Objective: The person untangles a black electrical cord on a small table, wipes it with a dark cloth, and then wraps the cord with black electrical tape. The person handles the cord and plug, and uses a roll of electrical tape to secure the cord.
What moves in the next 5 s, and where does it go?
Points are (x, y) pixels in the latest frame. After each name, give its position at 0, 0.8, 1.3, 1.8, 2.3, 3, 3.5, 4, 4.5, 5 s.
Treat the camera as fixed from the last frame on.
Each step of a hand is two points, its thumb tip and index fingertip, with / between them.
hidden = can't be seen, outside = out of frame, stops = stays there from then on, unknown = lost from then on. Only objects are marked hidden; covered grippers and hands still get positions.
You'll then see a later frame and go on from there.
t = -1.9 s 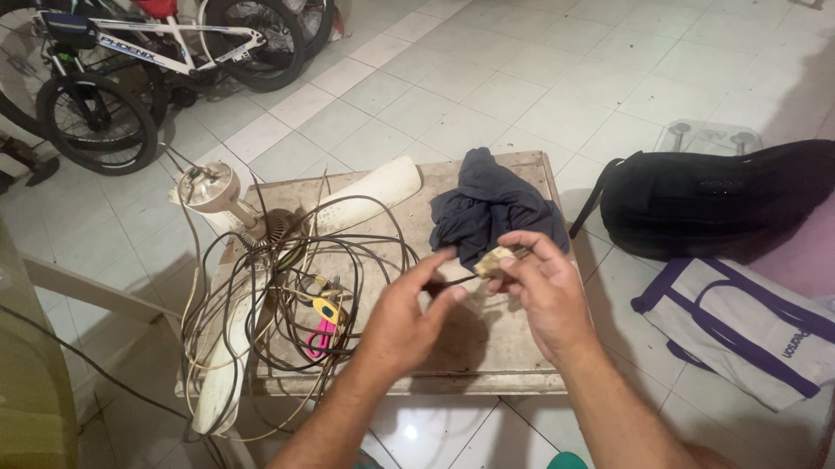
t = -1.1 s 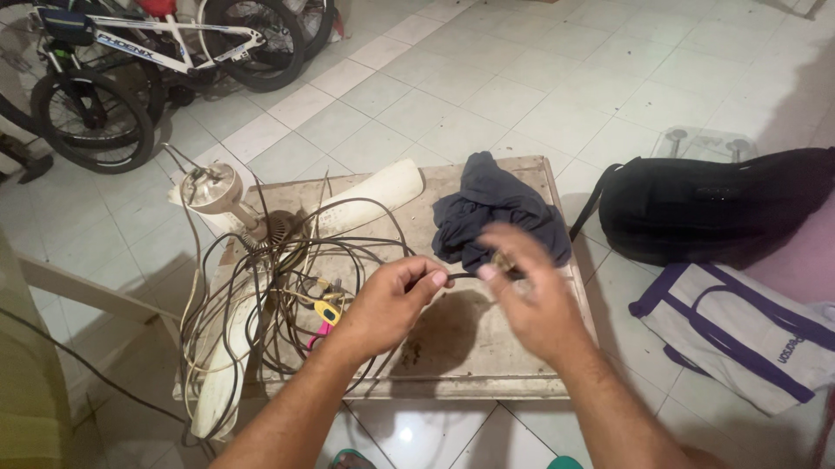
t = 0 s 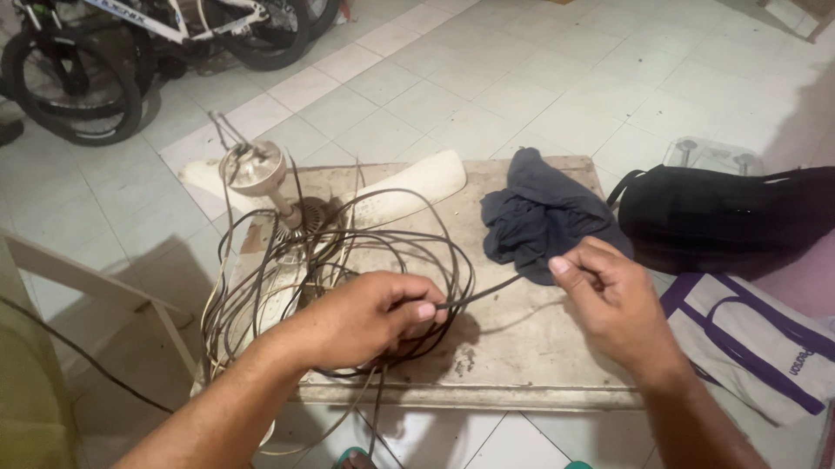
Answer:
black electrical cord with plug: (476, 294) (482, 289) (481, 283) (483, 288) (479, 278) (478, 290) (468, 275) (464, 277) (464, 250) (468, 258)
left hand: (436, 312)/(435, 325) (455, 294)/(468, 317) (456, 285)/(473, 312) (455, 288)/(475, 313) (449, 291)/(465, 309) (452, 304)/(467, 305) (427, 290)/(436, 291) (449, 288)/(449, 284) (434, 270)/(418, 263) (430, 280)/(435, 270)
right hand: (555, 267)/(559, 287) (515, 272)/(516, 289) (507, 288)/(499, 278) (520, 289)/(497, 283) (550, 272)/(533, 267) (517, 292)/(501, 249) (541, 281)/(533, 273) (489, 284)/(490, 271) (513, 270)/(518, 256) (542, 265)/(547, 257)

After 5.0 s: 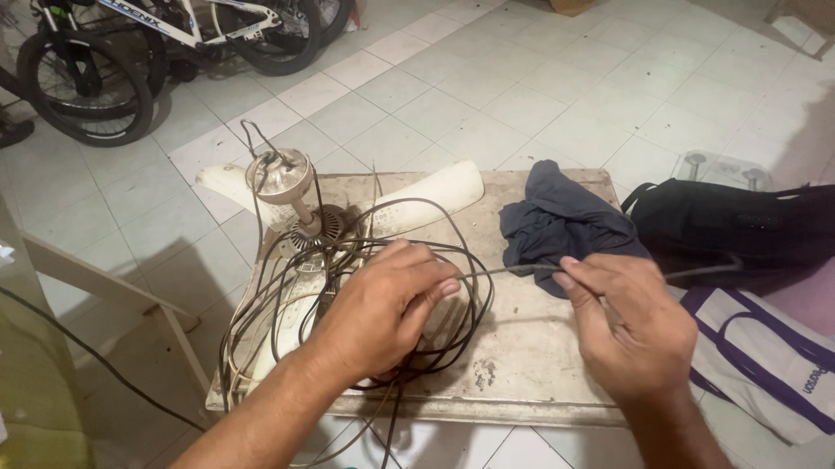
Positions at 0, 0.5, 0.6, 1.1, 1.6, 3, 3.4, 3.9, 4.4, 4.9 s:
black electrical cord with plug: (488, 271) (493, 269) (492, 271) (493, 276) (492, 279) (470, 282) (470, 271) (396, 252) (398, 251) (402, 257)
left hand: (449, 292)/(453, 282) (440, 279)/(448, 263) (439, 278)/(447, 260) (440, 282)/(448, 263) (459, 301)/(452, 273) (397, 305)/(427, 282) (390, 279)/(405, 280) (367, 237)/(368, 242) (373, 238)/(374, 247) (377, 231)/(377, 238)
right hand: (564, 280)/(570, 272) (560, 285)/(570, 272) (561, 288)/(572, 273) (560, 298)/(573, 273) (567, 294)/(569, 277) (564, 284)/(560, 281) (551, 274)/(551, 266) (419, 338)/(411, 323) (372, 334)/(354, 301) (367, 344)/(352, 325)

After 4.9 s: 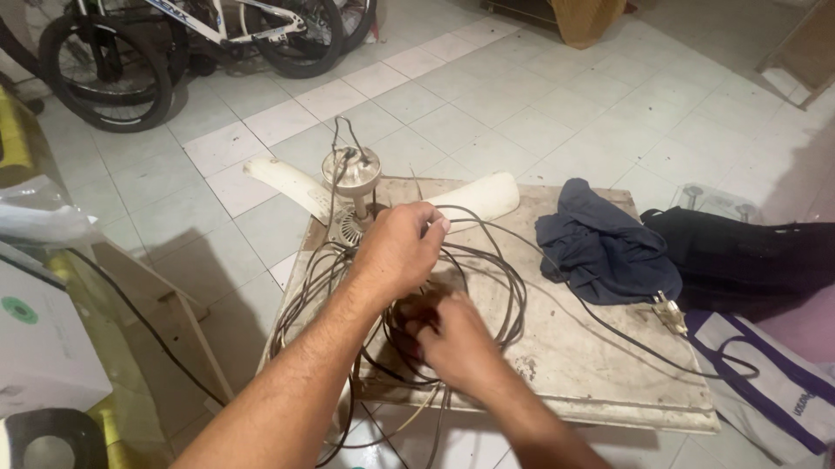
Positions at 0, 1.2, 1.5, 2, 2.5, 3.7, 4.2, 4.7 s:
black electrical cord with plug: (463, 250) (489, 331) (474, 346) (475, 341) (448, 255) (469, 257) stops
roll of black electrical tape: hidden (512, 290) (530, 297) (536, 301) (558, 318) (570, 336) stops
left hand: (444, 224)/(439, 232) (509, 285)/(526, 273) (523, 290)/(538, 276) (520, 308)/(541, 275) (546, 314)/(555, 296) (559, 334)/(552, 332) (542, 324)/(550, 318) (545, 328)/(544, 326)
right hand: (419, 329)/(404, 311) (563, 340)/(549, 314) (531, 329)/(523, 304) (549, 331)/(538, 311) (574, 344)/(563, 299) (565, 359)/(578, 322) (571, 350)/(584, 317) (569, 348)/(579, 318)

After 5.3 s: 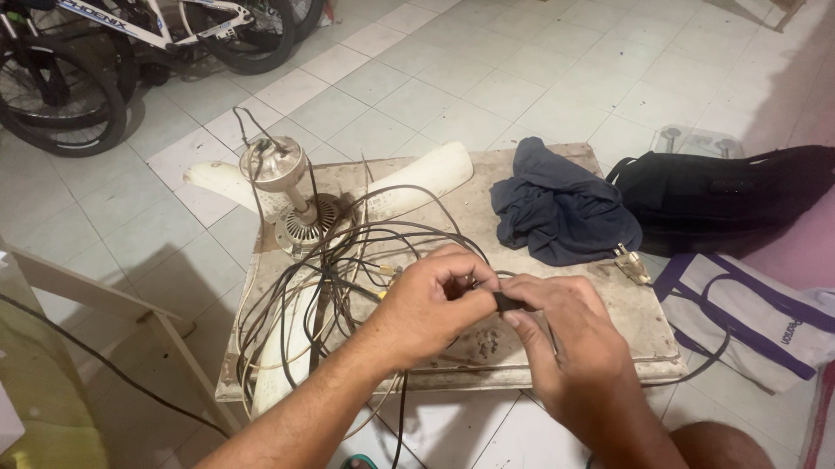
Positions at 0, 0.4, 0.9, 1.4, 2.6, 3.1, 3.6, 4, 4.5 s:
roll of black electrical tape: (509, 302) (499, 298) (505, 295) (518, 283) (521, 304) (513, 289) (514, 298) (498, 277) (506, 284)
left hand: (495, 302)/(494, 298) (478, 283)/(491, 291) (490, 294)/(498, 294) (511, 301)/(509, 294) (517, 317)/(513, 317) (513, 304)/(504, 301) (517, 316)/(509, 311) (502, 289)/(495, 293) (510, 303)/(502, 297)
right hand: (509, 317)/(511, 290) (507, 318)/(510, 288) (519, 310)/(518, 282) (537, 300)/(538, 278) (539, 321)/(545, 317) (535, 305)/(528, 287) (532, 310)/(536, 300) (527, 315)/(538, 285) (530, 305)/(525, 292)

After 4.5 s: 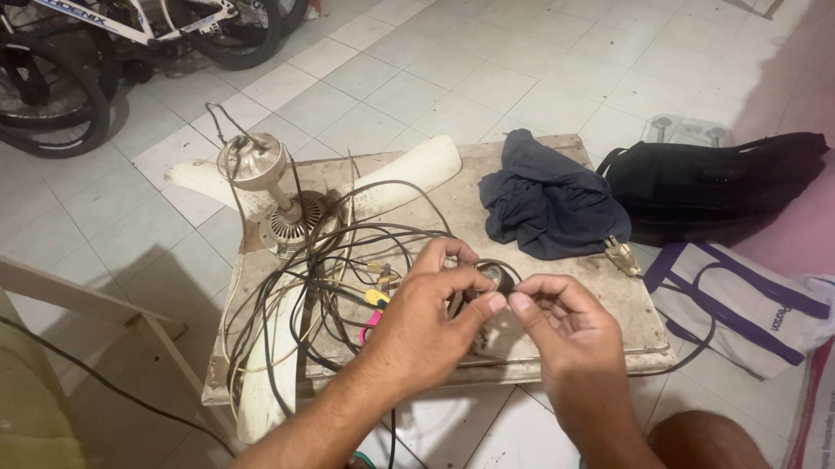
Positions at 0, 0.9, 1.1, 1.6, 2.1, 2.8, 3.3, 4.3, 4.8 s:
black electrical cord with plug: (398, 234) (506, 280) (511, 305) (525, 290) (515, 275) (521, 290) (513, 284) (513, 303) (500, 301)
roll of black electrical tape: (494, 281) (522, 355) (521, 350) (548, 336) (572, 332) (537, 328) (547, 309) (519, 313) (517, 308)
left hand: (499, 301)/(490, 295) (466, 279)/(469, 228) (481, 308)/(491, 298) (497, 301)/(506, 319) (470, 272)/(483, 282) (489, 302)/(496, 287) (491, 300)/(484, 291) (502, 295)/(494, 325) (483, 301)/(485, 328)
right hand: (520, 302)/(515, 289) (539, 337)/(536, 338) (546, 338)/(537, 337) (575, 347)/(567, 327) (610, 333)/(600, 313) (574, 334)/(566, 318) (575, 316)/(576, 304) (544, 321)/(541, 309) (541, 317)/(535, 307)

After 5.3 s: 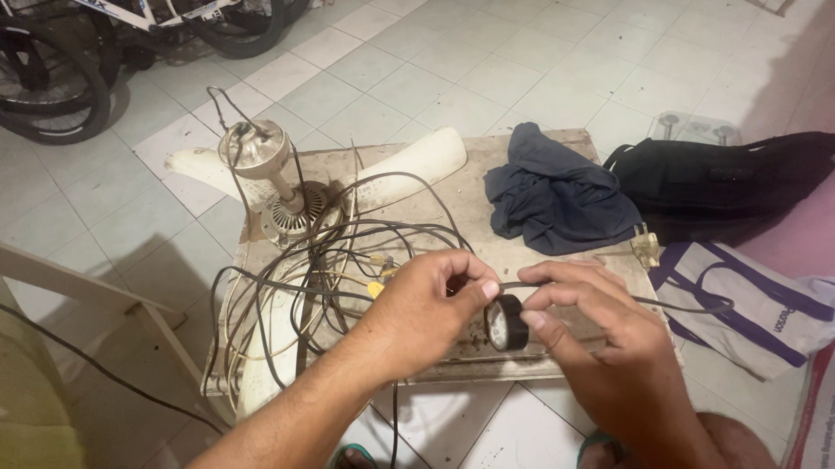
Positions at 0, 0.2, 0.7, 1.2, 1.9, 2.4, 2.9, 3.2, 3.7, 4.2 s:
black electrical cord with plug: (509, 285) (514, 285) (519, 286) (495, 254) (495, 260) (497, 268) (499, 274) (484, 283) (488, 282) (455, 302)
roll of black electrical tape: (506, 323) (506, 321) (513, 320) (488, 286) (486, 292) (478, 295) (486, 303) (482, 299) (481, 257) (489, 252)
left hand: (495, 288)/(493, 300) (500, 288)/(498, 297) (506, 287)/(503, 293) (482, 256)/(486, 260) (482, 264)/(483, 265) (488, 273)/(483, 276) (478, 263)/(475, 265) (479, 262)/(454, 321) (480, 271)/(474, 270) (484, 288)/(488, 265)
right hand: (528, 320)/(533, 305) (530, 317)/(532, 302) (537, 297)/(532, 288) (509, 264)/(510, 252) (510, 273)/(531, 236) (503, 284)/(501, 258) (511, 291)/(506, 279) (504, 295)/(504, 281) (513, 294)/(511, 277) (518, 294)/(517, 281)

